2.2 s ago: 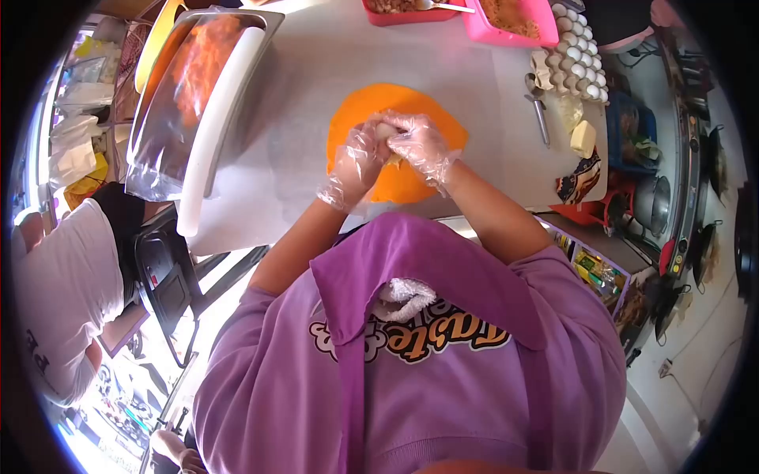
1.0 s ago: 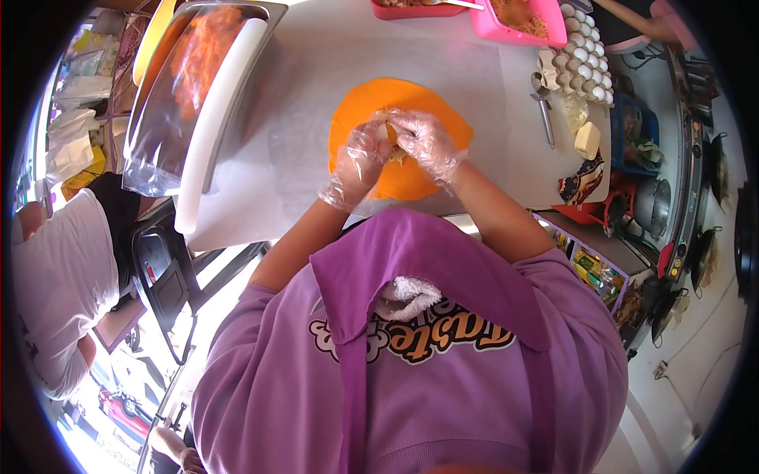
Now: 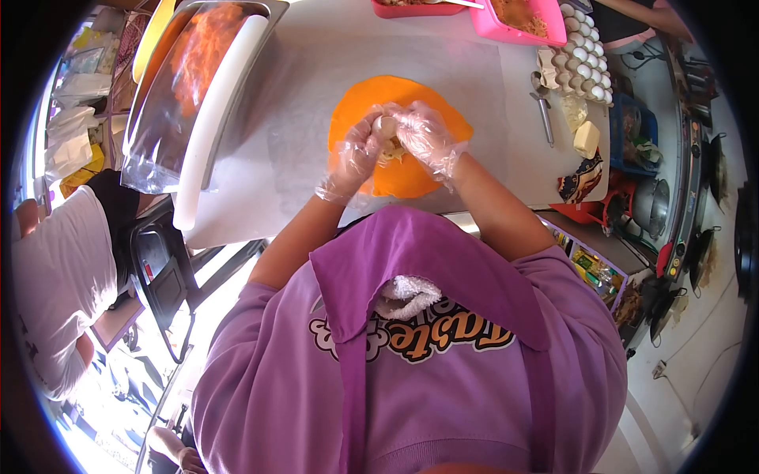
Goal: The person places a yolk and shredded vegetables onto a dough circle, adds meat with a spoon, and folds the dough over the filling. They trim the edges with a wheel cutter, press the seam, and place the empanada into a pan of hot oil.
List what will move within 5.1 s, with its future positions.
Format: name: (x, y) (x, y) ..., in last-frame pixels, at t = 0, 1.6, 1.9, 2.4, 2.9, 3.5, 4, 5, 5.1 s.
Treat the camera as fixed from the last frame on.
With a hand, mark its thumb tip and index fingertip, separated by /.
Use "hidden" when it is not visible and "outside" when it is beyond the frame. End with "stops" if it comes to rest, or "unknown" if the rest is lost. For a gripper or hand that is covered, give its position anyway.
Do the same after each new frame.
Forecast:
white egg (shell): (385, 126) (315, 260) (320, 245) hidden hidden hidden hidden hidden hidden
clear plastic wrapper with cheese remnants: (574, 111) (574, 111) (574, 111) (574, 111) (574, 111) (574, 111) (571, 109) (520, 140) (508, 126)
left hand: (380, 131)/(377, 116) (324, 253)/(315, 247) (315, 240)/(324, 239) (352, 192)/(357, 196) (360, 189)/(362, 194) (338, 208)/(336, 193) (386, 171)/(394, 153) (511, 91)/(531, 113) (496, 76)/(515, 95)
right hand: (395, 122)/(387, 117) (403, 101)/(393, 97) (403, 98)/(395, 93) (452, 106)/(450, 97) (424, 150)/(425, 143) (525, 99)/(525, 87) (582, 111)/(583, 112) (562, 168)/(565, 155) (566, 174)/(570, 158)

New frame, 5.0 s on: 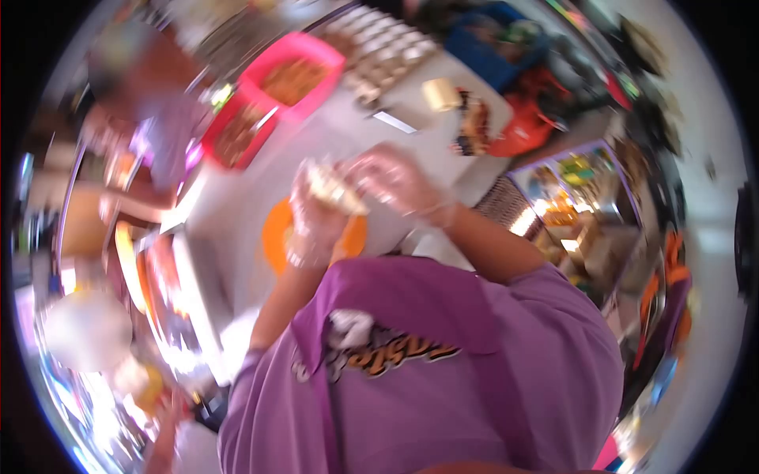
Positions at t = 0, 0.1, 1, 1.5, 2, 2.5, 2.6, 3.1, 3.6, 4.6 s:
clear plastic wrapper with cheese remnants: (334, 188) (323, 187) (264, 234) (260, 233) (267, 231) (266, 223) (270, 222) (257, 243) (272, 240) (266, 252)
left hand: (301, 168)/(329, 162) (286, 171)/(316, 160) (239, 229)/(255, 209) (234, 230)/(250, 212) (238, 227)/(259, 210) (238, 230)/(253, 213) (261, 227)/(261, 216) (251, 239)/(256, 229) (255, 241)/(264, 235) (246, 239)/(258, 225)
right hand: (361, 179)/(352, 170) (355, 186)/(343, 174) (266, 223)/(259, 221) (275, 219)/(262, 216) (280, 227)/(268, 224) (280, 216)/(273, 214) (269, 212)/(256, 207) (249, 248)/(242, 242) (270, 220)/(262, 221) (263, 255)/(253, 250)

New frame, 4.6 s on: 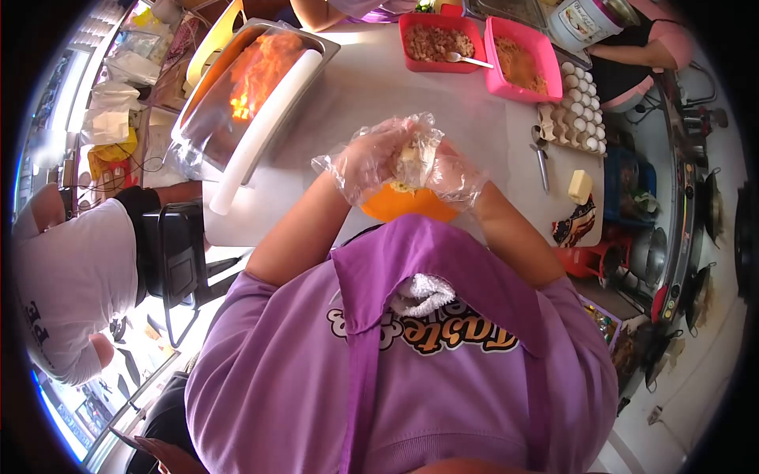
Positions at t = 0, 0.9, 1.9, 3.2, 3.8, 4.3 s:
clear plastic wrapper with cheese remnants: (415, 154) (411, 156) (403, 140) (394, 150) (373, 146) (370, 140)
left hand: (411, 125)/(425, 126) (407, 127)/(410, 126) (401, 116)/(405, 119) (385, 121)/(395, 130) (349, 126)/(371, 128) (335, 119)/(367, 120)
right hand: (414, 154)/(398, 138) (411, 147)/(398, 136) (398, 169)/(394, 149) (398, 176)/(399, 171) (417, 172)/(413, 164) (413, 153)/(403, 141)

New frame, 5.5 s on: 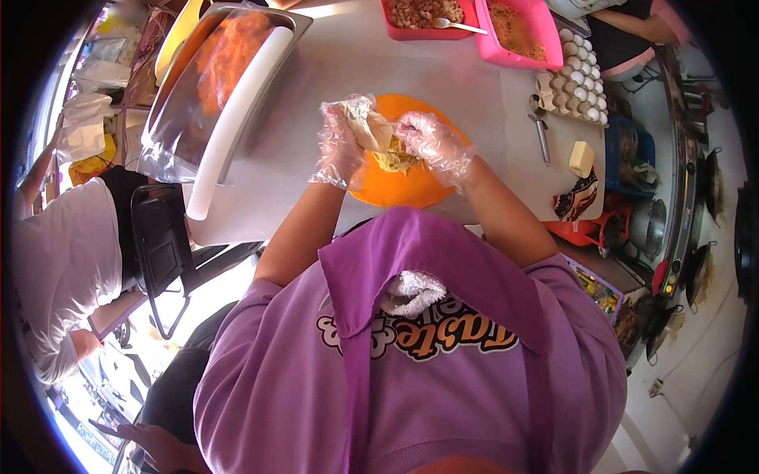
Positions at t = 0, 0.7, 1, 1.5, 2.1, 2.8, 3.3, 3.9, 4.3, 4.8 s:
clear plastic wrapper with cheese remnants: (368, 124) (365, 121) (324, 157) hidden hidden hidden hidden hidden hidden hidden
pale yellow cheese block: (581, 158) (581, 158) (581, 158) (581, 158) (581, 158) (596, 176) (455, 125) (384, 135) (380, 175) (386, 196)
left hand: (328, 105)/(357, 98) (330, 105)/(351, 101) (296, 149)/(325, 150) (334, 235)/(329, 234) (419, 187)/(416, 185) (349, 258)/(345, 259) (447, 171)/(410, 92) (396, 162)/(404, 114) (370, 204)/(393, 178) (366, 229)/(392, 200)
right hand: (401, 133)/(395, 135) (400, 161)/(399, 159) (409, 151)/(397, 146) (405, 147)/(397, 143) (584, 160)/(583, 153) (444, 162)/(464, 129) (454, 137)/(482, 89) (391, 154)/(381, 108) (395, 190)/(376, 161) (389, 215)/(376, 191)

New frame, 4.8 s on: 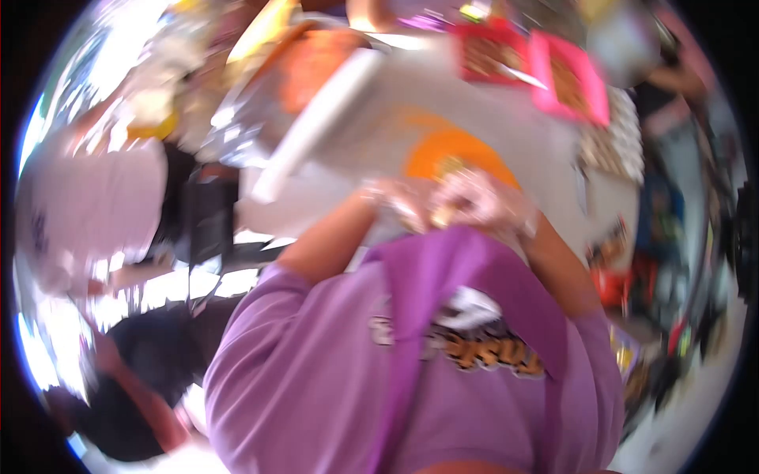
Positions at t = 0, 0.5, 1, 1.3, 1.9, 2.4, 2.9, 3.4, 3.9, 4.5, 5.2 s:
pale yellow cheese block: (444, 213) (448, 230) (444, 231) (442, 232) (437, 233) (439, 228) (443, 203) (411, 181) (411, 189) (417, 188) (433, 191)
left hand: (422, 240)/(446, 219) (434, 250)/(453, 239) (438, 253)/(452, 240) (438, 258)/(455, 242) (429, 259)/(443, 247) (430, 252)/(442, 238) (449, 228)/(453, 207) (419, 197)/(426, 166) (414, 207)/(427, 175) (422, 202)/(429, 161) (434, 203)/(442, 164)
right hand: (448, 226)/(438, 205) (440, 243)/(435, 228) (451, 230)/(445, 222) (449, 228)/(443, 222) (447, 247)/(431, 219) (433, 247)/(430, 219) (477, 176)/(469, 169) (463, 183)/(456, 174) (467, 183)/(467, 181) (467, 167)/(463, 160) (439, 188)/(436, 174)

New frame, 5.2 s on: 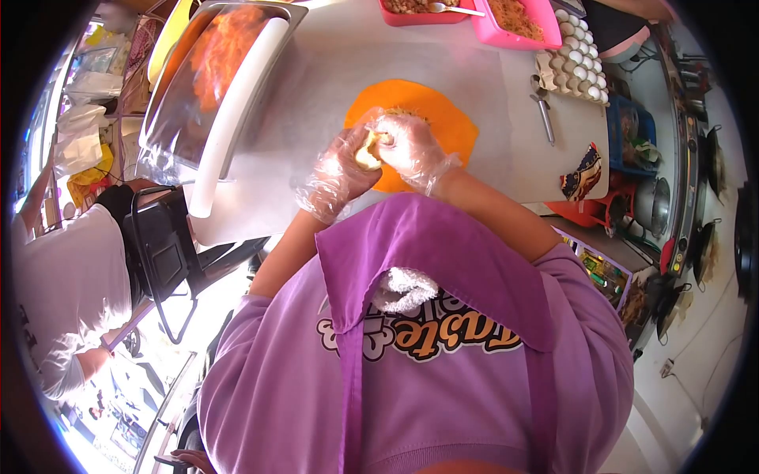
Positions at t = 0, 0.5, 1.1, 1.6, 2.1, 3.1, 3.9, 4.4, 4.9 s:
pale yellow cheese block: (370, 150) (332, 137) (376, 134) (536, 128) (534, 125) hidden hidden hidden hidden
red tub of meat: (425, 8) (425, 8) (425, 8) (425, 8) (425, 8) (395, 4) stops
metal spoon: (455, 9) (455, 9) (455, 9) (455, 9) (455, 9) outside outside (404, 10) (401, 14)
left hand: (378, 163)/(376, 117) (346, 154)/(328, 117) (381, 151)/(366, 98) (392, 126)/(372, 77) (386, 69)/(388, 39) (354, 16)/(356, 24) stops
right hand: (378, 145)/(371, 130) (416, 130)/(409, 124) (421, 119)/(411, 112) (539, 126)/(537, 122) (483, 17)/(481, 14) outside/(413, 3) outside/(387, 2) (405, 9)/(411, 11) (414, 16)/(411, 18)

